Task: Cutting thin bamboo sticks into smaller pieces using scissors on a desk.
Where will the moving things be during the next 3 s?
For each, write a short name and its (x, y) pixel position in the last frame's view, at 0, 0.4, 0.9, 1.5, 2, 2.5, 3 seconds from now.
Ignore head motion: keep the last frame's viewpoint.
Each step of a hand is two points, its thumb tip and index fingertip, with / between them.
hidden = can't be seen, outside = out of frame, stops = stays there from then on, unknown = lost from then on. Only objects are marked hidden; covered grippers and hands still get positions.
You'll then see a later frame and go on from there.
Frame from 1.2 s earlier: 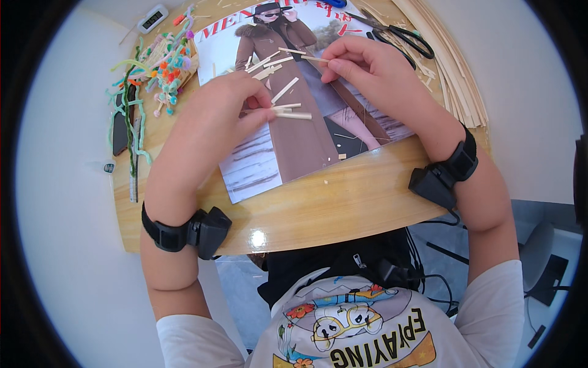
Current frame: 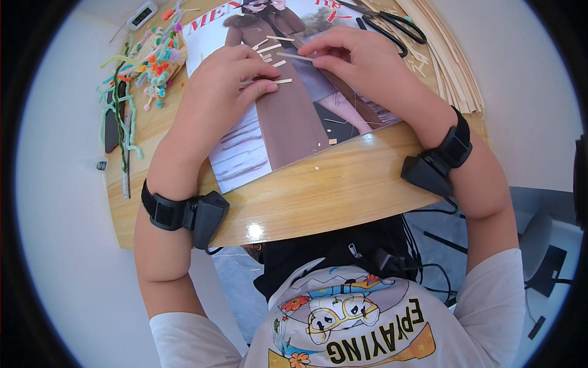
bunch of short bamboo sticks: (278, 82) (286, 79) (270, 73) (251, 67) (269, 59) stops
thin bamboo stick: (298, 57) (297, 61) (297, 48) (296, 47) (277, 88) stops
thin bamboo stick: hidden hidden (299, 62) (299, 62) (289, 60) (281, 68) (279, 54)
left hand: (272, 79)/(269, 71) (277, 78)/(275, 70) (272, 67)/(273, 55) (233, 70)/(229, 56) (248, 73)/(244, 65) (246, 76)/(240, 69) (242, 63)/(241, 55)
right hand: (317, 61)/(307, 51) (312, 60)/(306, 50) (320, 48)/(321, 46) (326, 43)/(324, 41) (315, 71)/(312, 65) (319, 76)/(309, 64) (319, 66)/(310, 51)

